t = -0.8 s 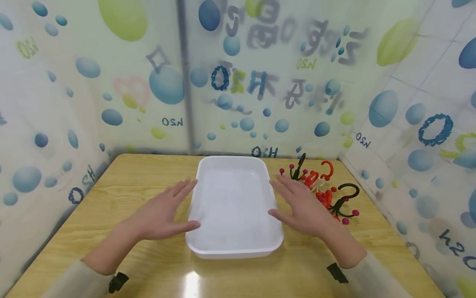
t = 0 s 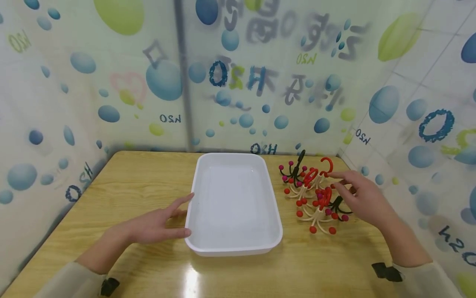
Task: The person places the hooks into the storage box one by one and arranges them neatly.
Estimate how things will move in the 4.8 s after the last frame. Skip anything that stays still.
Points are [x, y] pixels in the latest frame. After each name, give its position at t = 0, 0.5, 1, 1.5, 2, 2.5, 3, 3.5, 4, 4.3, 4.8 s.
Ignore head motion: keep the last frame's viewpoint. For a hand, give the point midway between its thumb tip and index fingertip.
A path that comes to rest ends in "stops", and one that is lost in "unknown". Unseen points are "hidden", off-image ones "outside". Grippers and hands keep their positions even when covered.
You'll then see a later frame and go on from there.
red and cream multi-prong hook: [318, 213] [318, 213] [318, 209] [315, 202] [286, 184] [245, 173] [227, 168] [221, 171] stops
right hand: [327, 181] [324, 192] [325, 191] [322, 184] [291, 162] [246, 152] [227, 149] [222, 152] [220, 154] [220, 154] [226, 150]

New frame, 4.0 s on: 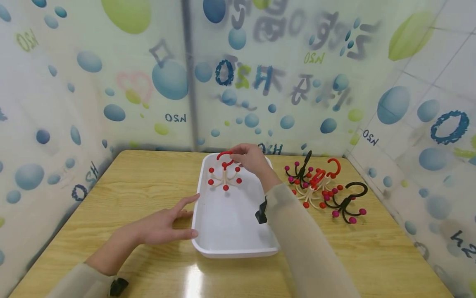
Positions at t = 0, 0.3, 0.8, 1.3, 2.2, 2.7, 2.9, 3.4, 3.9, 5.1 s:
black hook with magenta tips: [346, 202] [346, 202] [346, 202] [346, 202] [346, 202] [346, 202] [346, 202] [352, 204] [353, 200] [321, 200]
right hand: [226, 154] [226, 154] [232, 151] [258, 149] [330, 170] [358, 179] [359, 182] [358, 187] [358, 184] [323, 180]

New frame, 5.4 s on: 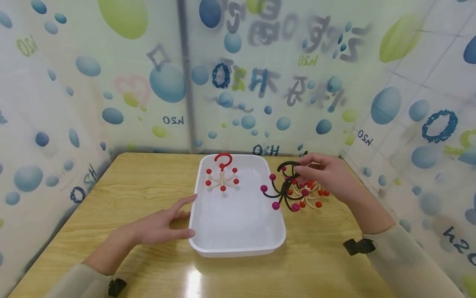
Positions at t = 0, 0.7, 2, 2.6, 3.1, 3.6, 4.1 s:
black hook with magenta tips: [286, 186] [251, 170] [247, 173] stops
right hand: [292, 168] [256, 155] [252, 157] [260, 154] [285, 161] [311, 168] [316, 170]

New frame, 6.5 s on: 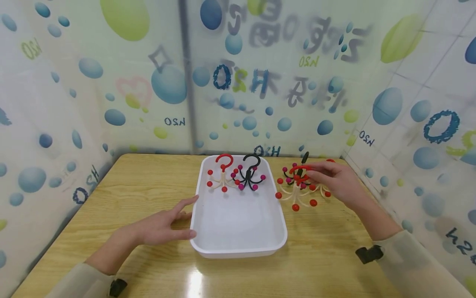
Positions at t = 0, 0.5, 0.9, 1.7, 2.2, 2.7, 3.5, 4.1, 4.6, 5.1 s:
red and cream multi-prong hook: [297, 188] [283, 189] [264, 187] [226, 187] [222, 194] stops
right hand: [303, 171] [287, 168] [267, 168] [230, 170] [225, 176] [226, 176] [256, 178] [287, 185] [314, 181] [337, 164]

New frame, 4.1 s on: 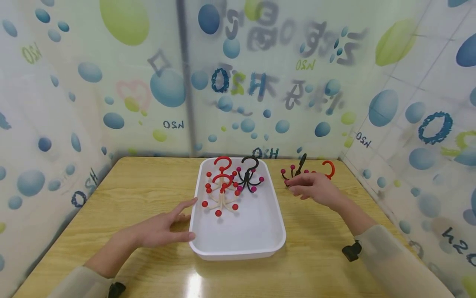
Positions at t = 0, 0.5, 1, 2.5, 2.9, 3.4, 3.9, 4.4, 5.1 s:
red and cream multi-prong hook: [327, 174] [327, 174] [327, 174] [329, 173] [313, 180] [276, 182] [251, 187] [248, 189] [248, 195]
right hand: [285, 187] [312, 182] [334, 165] [340, 158] [323, 162] [286, 164] [259, 170] [253, 174] [255, 179]

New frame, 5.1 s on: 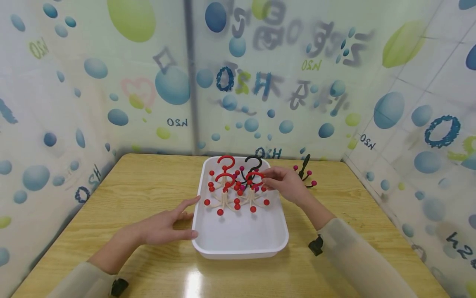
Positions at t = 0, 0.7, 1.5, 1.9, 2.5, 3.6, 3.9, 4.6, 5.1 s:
black hook with magenta tips: [303, 172] [303, 172] [303, 172] [303, 172] [303, 172] [301, 173] [305, 177] [291, 195] [266, 203]
right hand: [258, 178] [262, 177] [295, 176] [310, 162] [306, 155] [308, 157] [313, 159] [297, 173] [269, 182]

